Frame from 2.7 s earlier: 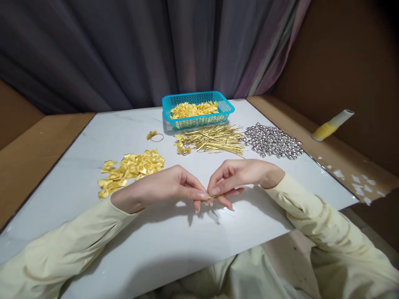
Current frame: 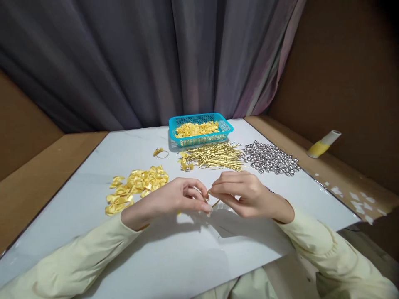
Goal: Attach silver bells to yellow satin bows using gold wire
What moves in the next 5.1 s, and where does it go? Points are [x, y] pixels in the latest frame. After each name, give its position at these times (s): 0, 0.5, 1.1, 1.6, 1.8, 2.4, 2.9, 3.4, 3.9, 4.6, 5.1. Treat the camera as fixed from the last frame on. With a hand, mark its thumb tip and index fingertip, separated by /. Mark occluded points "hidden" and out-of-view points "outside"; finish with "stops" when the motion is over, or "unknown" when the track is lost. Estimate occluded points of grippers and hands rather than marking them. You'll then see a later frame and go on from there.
gold wire ring: [213, 202] [216, 203] [214, 215] [211, 213] [212, 214] [213, 213] [212, 218] [211, 218] [210, 211] [210, 205] [209, 211]
left hand: [213, 210]/[207, 201] [210, 208]/[209, 209] [205, 231]/[221, 227] [217, 221]/[210, 235] [216, 217]/[208, 238] [213, 212]/[201, 236] [212, 223]/[210, 243] [213, 226]/[211, 239] [212, 220]/[208, 235] [211, 212]/[210, 227] [211, 217]/[208, 233]
right hand: [217, 193]/[211, 201] [224, 198]/[222, 202] [222, 214]/[220, 217] [216, 216]/[216, 218] [216, 216]/[215, 219] [216, 216]/[212, 219] [216, 223]/[213, 228] [217, 222]/[215, 227] [212, 215]/[214, 219] [212, 214]/[209, 209] [213, 211]/[212, 219]

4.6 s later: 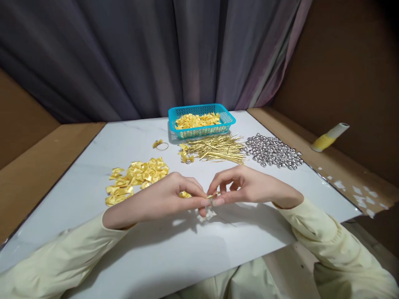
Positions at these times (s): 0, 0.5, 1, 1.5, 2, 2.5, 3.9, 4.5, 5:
gold wire ring: [210, 198] [209, 203] [207, 199] [207, 201] [206, 201] [205, 201] [208, 201] [201, 206] [206, 204]
yellow satin bow with silver bell: [186, 195] [186, 195] [186, 195] [186, 195] [186, 195] [186, 195] hidden [189, 199] [201, 199]
left hand: [211, 205]/[210, 219] [211, 209]/[208, 225] [210, 204]/[206, 216] [209, 207]/[203, 220] [210, 209]/[203, 220] [207, 209]/[204, 219] [209, 197]/[208, 204] [190, 197]/[191, 197] [200, 195]/[205, 199]
right hand: [213, 207]/[209, 201] [214, 204]/[212, 211] [210, 200]/[207, 203] [216, 200]/[206, 206] [211, 200]/[206, 207] [213, 201]/[209, 207] [212, 197]/[208, 203] [208, 206]/[205, 210] [210, 199]/[206, 205]

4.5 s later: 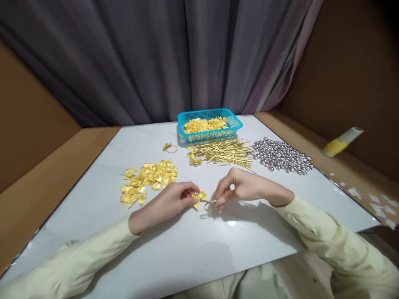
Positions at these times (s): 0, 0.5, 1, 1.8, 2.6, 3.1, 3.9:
gold wire ring: [211, 205] [216, 203] [220, 205] [225, 207] [223, 208] [223, 208] [222, 214]
yellow satin bow with silver bell: [199, 199] [211, 198] [215, 198] [217, 198] [220, 199] [219, 201] [219, 205]
left hand: [200, 197]/[200, 197] [211, 195]/[215, 199] [219, 189]/[219, 194] [221, 201]/[219, 203] [216, 201]/[214, 209] [217, 202]/[216, 208] [218, 207]/[216, 203]
right hand: [217, 206]/[214, 210] [219, 199]/[216, 204] [225, 199]/[221, 205] [229, 198]/[225, 208] [222, 203]/[226, 193] [222, 205]/[226, 203] [227, 210]/[228, 214]

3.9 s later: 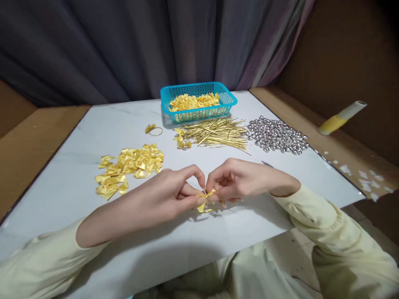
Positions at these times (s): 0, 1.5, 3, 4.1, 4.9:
gold wire ring: [209, 207] [209, 195] [192, 175] [210, 215] [212, 211]
yellow satin bow with silver bell: [206, 198] [204, 187] [191, 170] [202, 203] [206, 199]
left hand: [205, 199]/[202, 194] [205, 189]/[201, 196] [180, 178]/[184, 186] [207, 216]/[205, 214] [207, 210]/[208, 207]
right hand: [216, 201]/[217, 206] [217, 190]/[210, 188] [205, 236]/[217, 237] [243, 232]/[239, 210] [235, 209]/[230, 222]

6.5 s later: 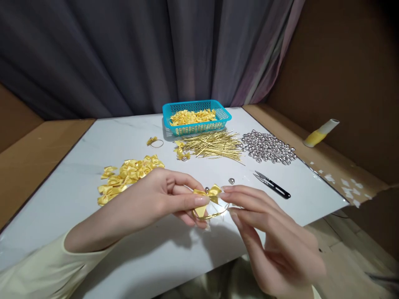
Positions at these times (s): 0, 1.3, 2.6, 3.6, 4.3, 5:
left hand: [212, 207]/[209, 203] [214, 210]/[213, 206] [211, 201]/[214, 199] [204, 205]/[214, 204] [208, 200]/[207, 214] [206, 202]/[213, 205]
right hand: [245, 225]/[230, 227] [237, 223]/[223, 224] [241, 215]/[223, 204] [230, 202]/[224, 209] [250, 200]/[250, 185] [225, 204]/[217, 204]

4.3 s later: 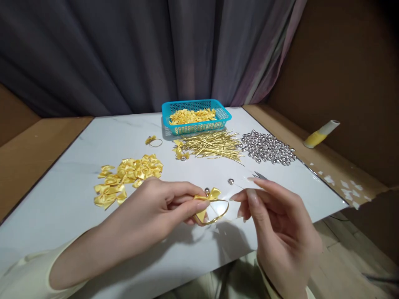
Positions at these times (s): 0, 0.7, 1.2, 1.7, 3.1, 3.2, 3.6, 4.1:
left hand: [207, 201]/[207, 216] [205, 203]/[213, 207] [202, 202]/[211, 207] [203, 202]/[212, 213] [203, 204]/[213, 211] [204, 207]/[213, 211] [208, 211]/[213, 210] [206, 204]/[210, 212]
right hand: [252, 202]/[252, 186] [225, 205]/[217, 206] [227, 207]/[216, 203] [228, 210]/[215, 205] stops

